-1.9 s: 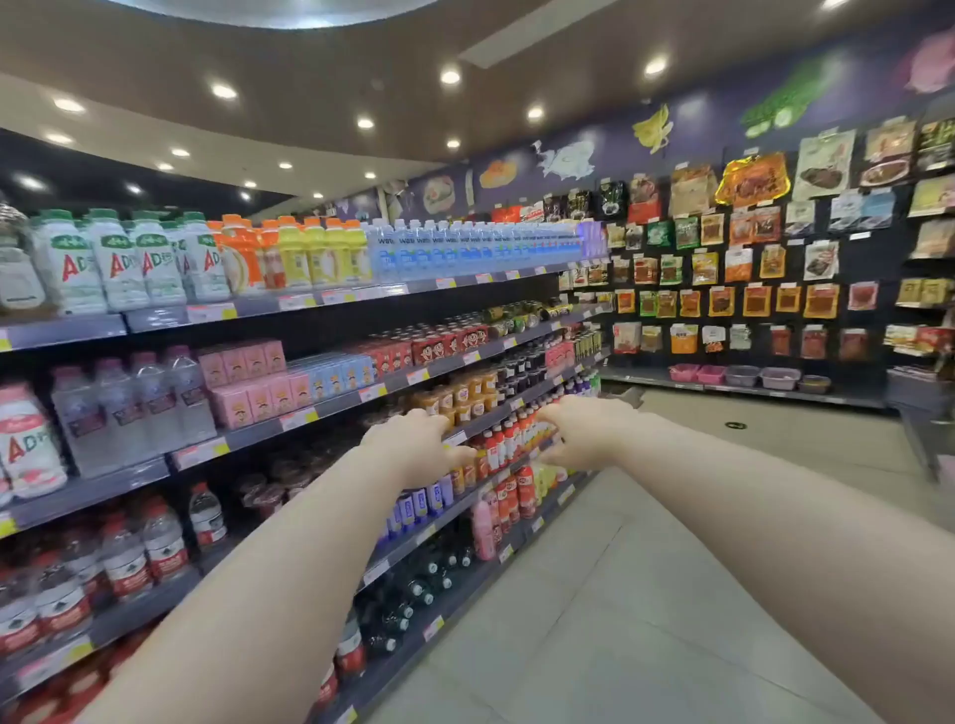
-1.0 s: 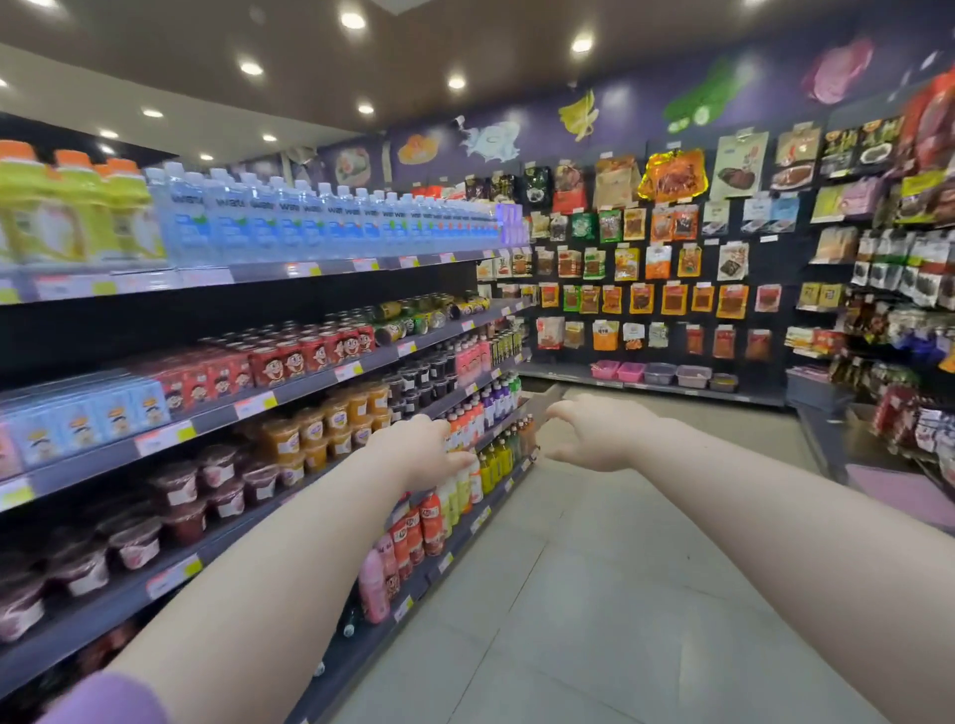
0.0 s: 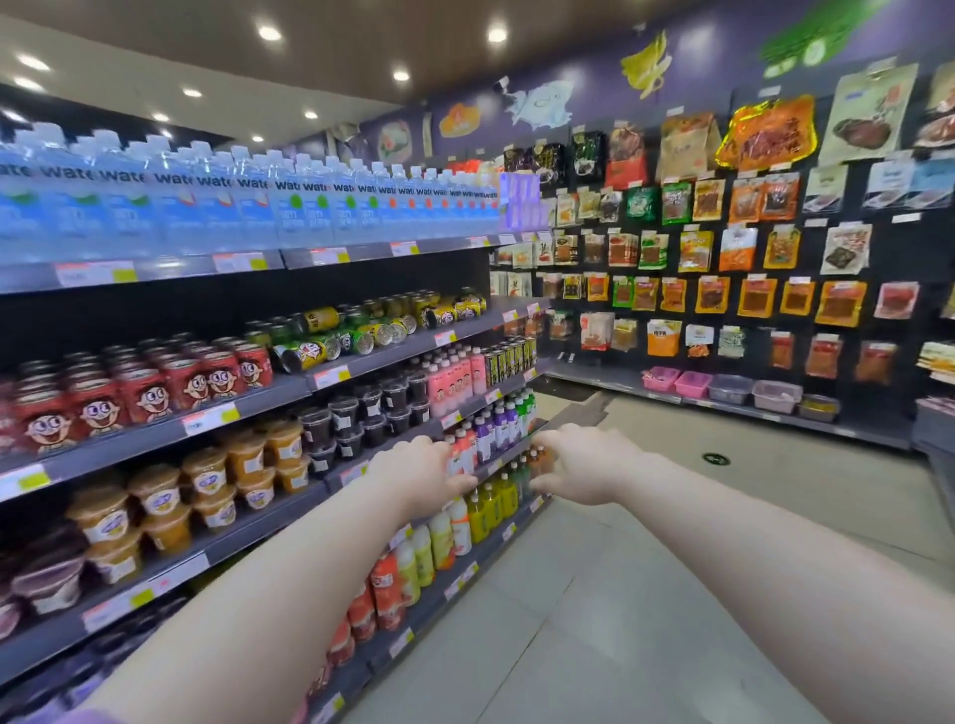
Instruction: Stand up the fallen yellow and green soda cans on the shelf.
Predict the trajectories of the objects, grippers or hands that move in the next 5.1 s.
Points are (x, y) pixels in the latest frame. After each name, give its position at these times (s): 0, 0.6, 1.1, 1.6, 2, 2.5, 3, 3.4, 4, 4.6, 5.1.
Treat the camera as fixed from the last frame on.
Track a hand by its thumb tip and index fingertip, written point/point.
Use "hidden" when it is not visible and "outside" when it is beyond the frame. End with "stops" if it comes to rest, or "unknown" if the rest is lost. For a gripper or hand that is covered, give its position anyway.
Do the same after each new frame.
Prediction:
yellow soda can: (318, 319) (318, 319) (318, 319) (318, 319) (318, 319) (319, 321) (347, 303) (378, 287) (401, 306) (408, 298) (408, 298)
left hand: (475, 473)/(446, 449) (510, 368)/(490, 359) (493, 347)/(474, 348) (442, 345)/(420, 344) (383, 323)/(362, 316) (325, 334)/(297, 308) (354, 312)/(332, 294) (385, 288)/(369, 273) (389, 319)/(378, 314) (386, 315)/(380, 311) (376, 323)/(364, 308)
right hand: (525, 478)/(531, 442) (534, 366)/(537, 349) (512, 337)/(506, 324) (472, 337)/(460, 328) (422, 325)/(411, 316) (364, 320)/(353, 310) (354, 316)/(336, 291) (375, 297)/(366, 271) (397, 311)/(393, 293) (410, 324)/(388, 311) (401, 306)/(400, 314)

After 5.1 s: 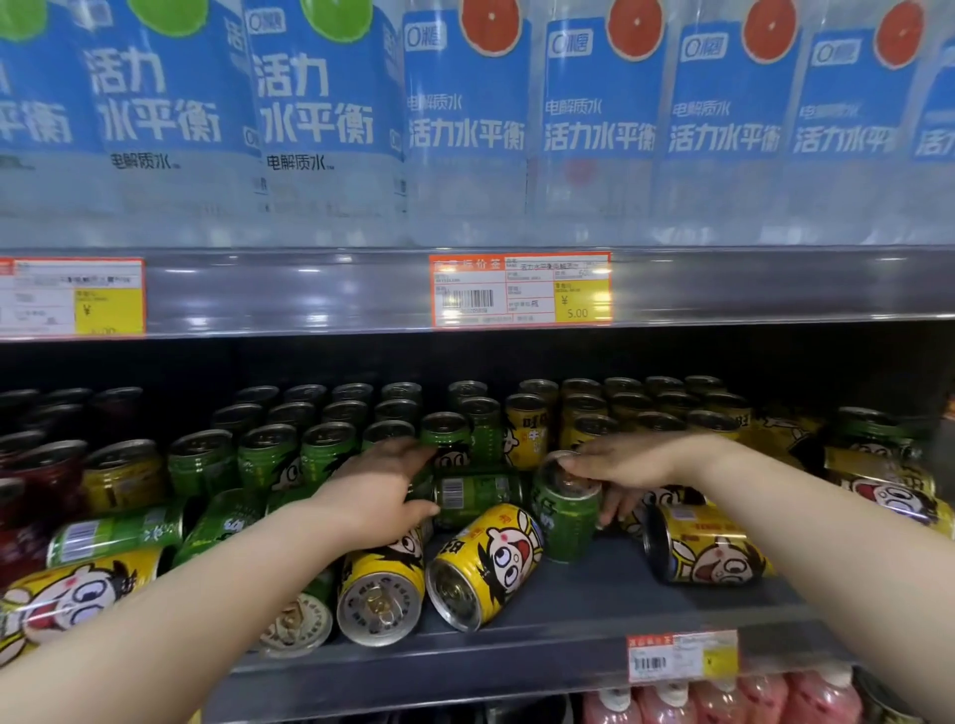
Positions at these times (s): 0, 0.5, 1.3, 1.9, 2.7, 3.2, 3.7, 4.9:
green soda can: (567, 512) (545, 516) stops
green soda can: (477, 494) (477, 494) (484, 478) (468, 478) (364, 487) stops
green soda can: (295, 615) (295, 615) (295, 615) (295, 615) (281, 594) (271, 572) (267, 587) (287, 573)
green soda can: (221, 525) (221, 525) (221, 525) (221, 525) (223, 569) (212, 569) (200, 566) (185, 586)
left hand: (441, 502)/(441, 434) (418, 494)/(408, 441) (416, 490)/(409, 438) (338, 472)/(342, 440) (242, 581)/(257, 499) (225, 559)/(249, 498) (224, 536)/(247, 492) (234, 597)/(255, 474)
right hand: (554, 462)/(555, 476) (523, 497)/(513, 444) (481, 493)/(469, 429) (425, 449)/(419, 398) (265, 589)/(268, 531) (237, 554)/(258, 525) (240, 614)/(230, 502) (264, 592)/(260, 482)

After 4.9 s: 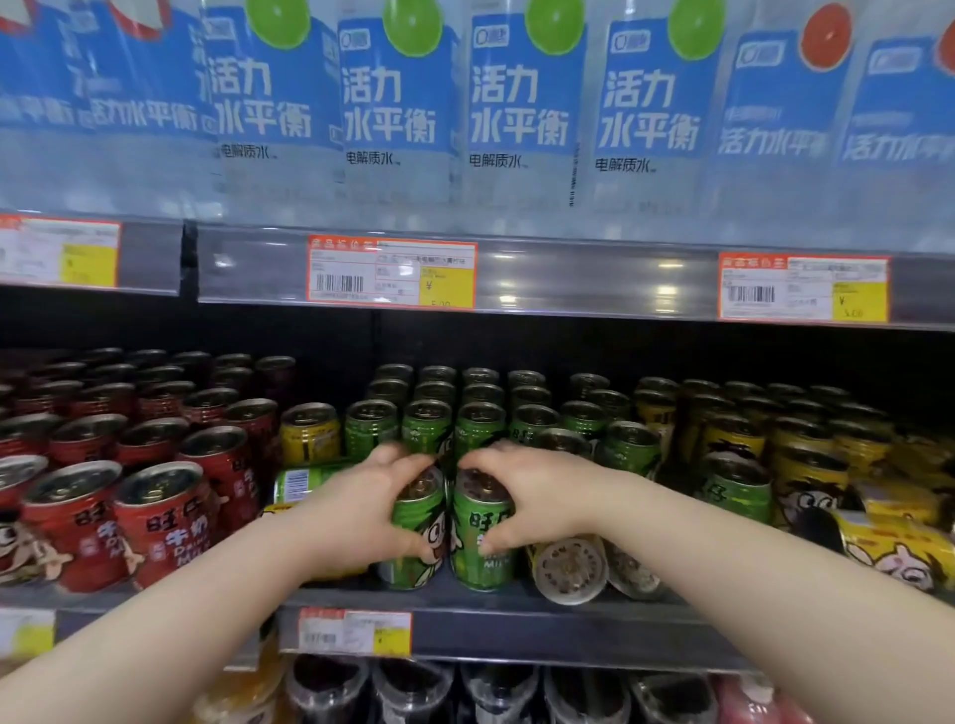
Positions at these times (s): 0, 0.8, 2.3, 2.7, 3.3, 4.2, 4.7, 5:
green soda can: (310, 482) (310, 482) (310, 482) (322, 483) (340, 484) (369, 455) (404, 446) (404, 446)
yellow soda can: (306, 537) (306, 537) (306, 537) (306, 537) (306, 537) (308, 540) (313, 508) (332, 517)
left hand: (441, 547)/(441, 441) (510, 541)/(493, 447) (514, 537)/(490, 435) (375, 468)/(349, 434) (323, 483)/(299, 455) (329, 563)/(337, 470) (341, 543)/(321, 469) (360, 528)/(326, 457)
right hand: (473, 545)/(451, 449) (599, 486)/(549, 434) (504, 480)/(452, 432) (523, 476)/(488, 417) (356, 467)/(345, 430) (366, 464)/(355, 420) (418, 408)/(416, 386) (523, 440)/(487, 416)

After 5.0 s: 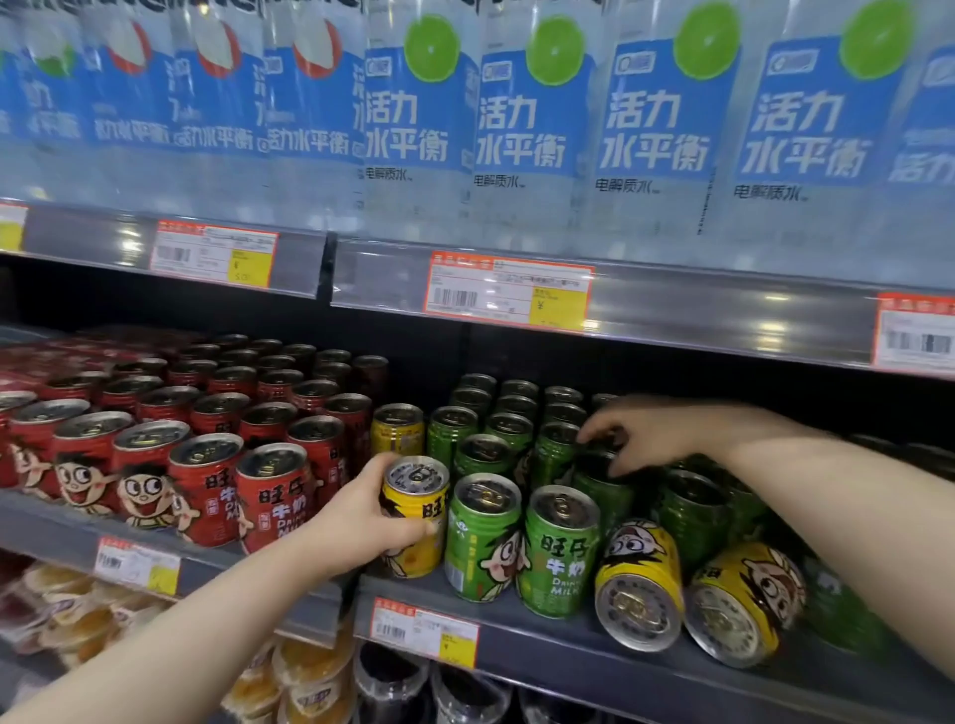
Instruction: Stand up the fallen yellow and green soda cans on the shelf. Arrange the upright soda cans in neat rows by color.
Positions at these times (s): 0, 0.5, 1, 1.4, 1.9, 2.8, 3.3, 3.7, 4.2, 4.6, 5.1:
yellow soda can: (398, 430) (398, 430) (398, 430) (398, 430) (398, 430) (405, 429) (392, 447) (412, 385) (582, 428) (857, 546) outside
green soda can: hidden (594, 488) (600, 420) (607, 438) (611, 463) (591, 491) stops
left hand: (438, 532)/(411, 457) (530, 495)/(505, 425) (596, 451)/(554, 409) (617, 439)/(594, 378) (546, 493)/(521, 439) (425, 448)/(403, 445) (359, 414)/(372, 398) (391, 447)/(400, 421) (498, 507)/(519, 429) (684, 630)/(706, 521) (745, 649)/(729, 534)
right hand: (607, 469)/(570, 438) (600, 512)/(548, 460) (614, 424)/(614, 378) (605, 456)/(602, 364) (601, 483)/(586, 411) (510, 443)/(491, 428) (374, 451)/(395, 395) (391, 383)/(415, 339) (552, 416)/(597, 358) (807, 524)/(884, 449) (918, 631)/outside

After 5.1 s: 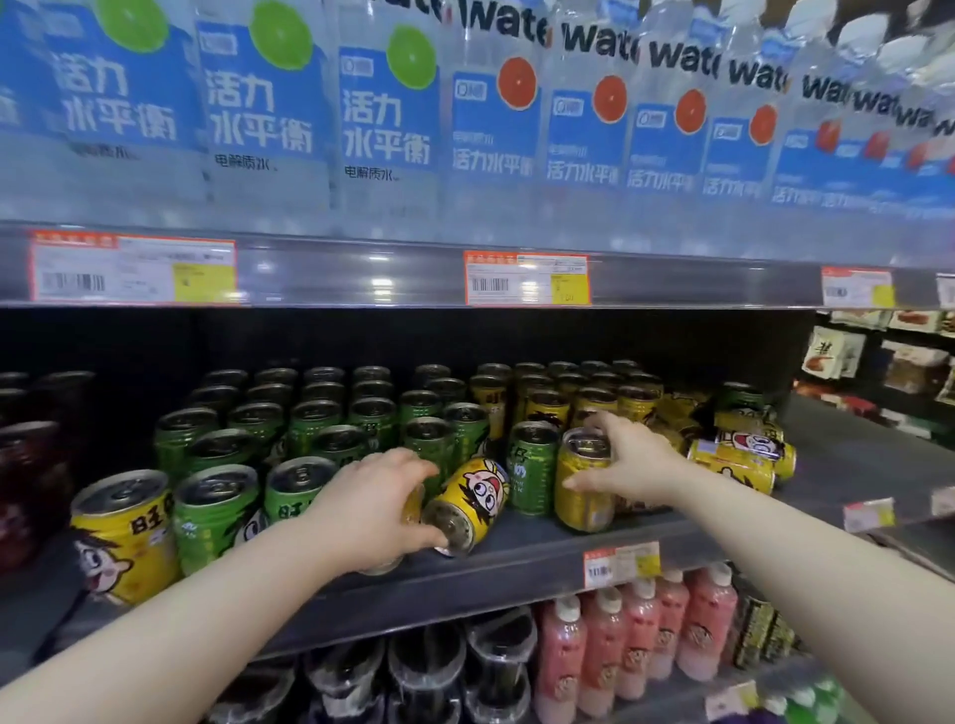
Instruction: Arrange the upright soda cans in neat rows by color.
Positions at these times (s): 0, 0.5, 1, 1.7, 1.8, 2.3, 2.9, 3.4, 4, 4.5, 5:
yellow soda can: (394, 530) (392, 517) (404, 504) (459, 513) (467, 508) (462, 493) stops
yellow soda can: (467, 506) (465, 515) (478, 491) (511, 499) (517, 496) (519, 486) (520, 473) stops
yellow soda can: (650, 476) (650, 476) (650, 476) (650, 476) (650, 476) (650, 476) (638, 481) (645, 489) (638, 492) (631, 467) (623, 477)
left hand: (454, 537)/(446, 456) (420, 577)/(426, 466) (413, 530)/(417, 461) (483, 517)/(469, 435) (493, 511)/(477, 429) (610, 483)/(589, 416) (679, 508)/(638, 443) (670, 494)/(647, 446) (663, 497)/(646, 451) (699, 482)/(657, 427) (689, 468)/(646, 407)
right hand: (560, 482)/(582, 419) (481, 523)/(431, 472) (465, 498)/(460, 417) (511, 498)/(495, 432) (516, 497)/(496, 432) (694, 472)/(691, 435) (723, 482)/(743, 436) (728, 466)/(716, 408) (712, 481)/(662, 419) (736, 489)/(677, 411) (729, 485)/(683, 414)

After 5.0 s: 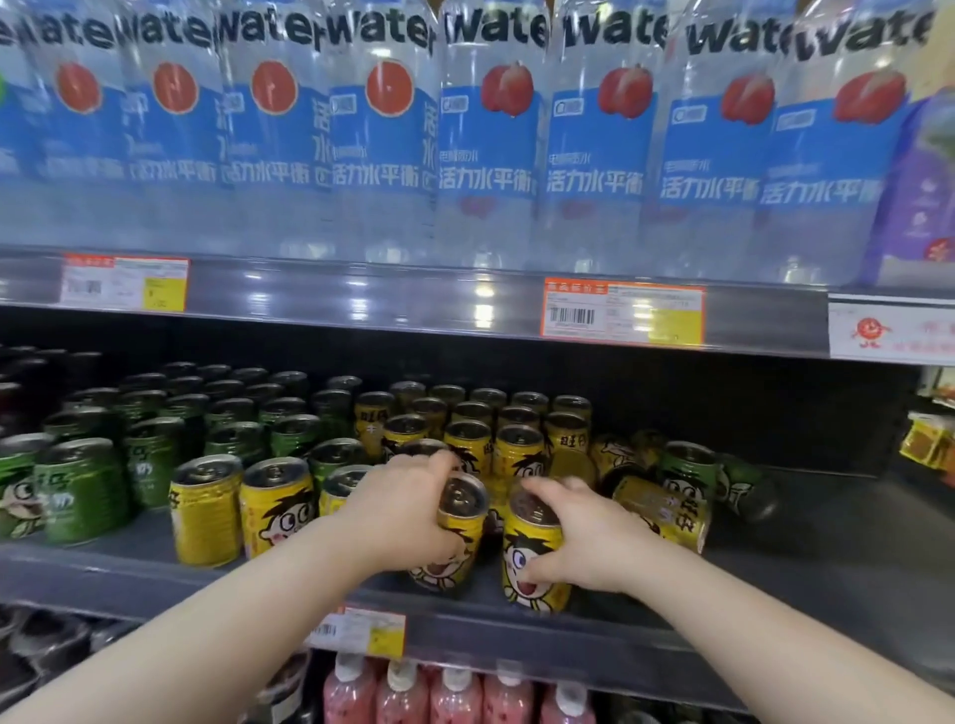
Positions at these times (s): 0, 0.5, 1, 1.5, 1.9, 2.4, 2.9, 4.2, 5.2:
yellow soda can: (449, 531) (433, 548) stops
yellow soda can: (657, 511) (623, 533) (616, 538) (621, 564) stops
yellow soda can: hidden hidden hidden hidden (484, 494) (506, 479) (520, 461) (480, 462) (480, 462)
yellow soda can: (565, 481) (565, 481) (565, 481) (565, 481) (563, 502) (584, 487) (580, 487) (563, 482) (563, 482)
yellow soda can: hidden hidden hidden (674, 520) (674, 520) (674, 520) (674, 520) (652, 503) (627, 490)
green soda can: (688, 472) (688, 472) (688, 472) (688, 472) (688, 472) (688, 472) (688, 472) (688, 472) (688, 492)
left hand: (465, 536)/(458, 450) (556, 546)/(563, 463) (540, 553)/(564, 481) (520, 453)/(525, 430) (498, 486)/(502, 446) (506, 492)/(524, 461) (518, 492)/(530, 422) (599, 505)/(583, 458) (607, 502)/(585, 458)
right hand: (513, 573)/(510, 467) (610, 564)/(636, 484) (623, 534)/(627, 480) (596, 478)/(584, 475) (569, 494)/(522, 470) (574, 472)/(567, 442) (574, 491)/(563, 428) (659, 532)/(667, 457) (671, 491)/(663, 441)

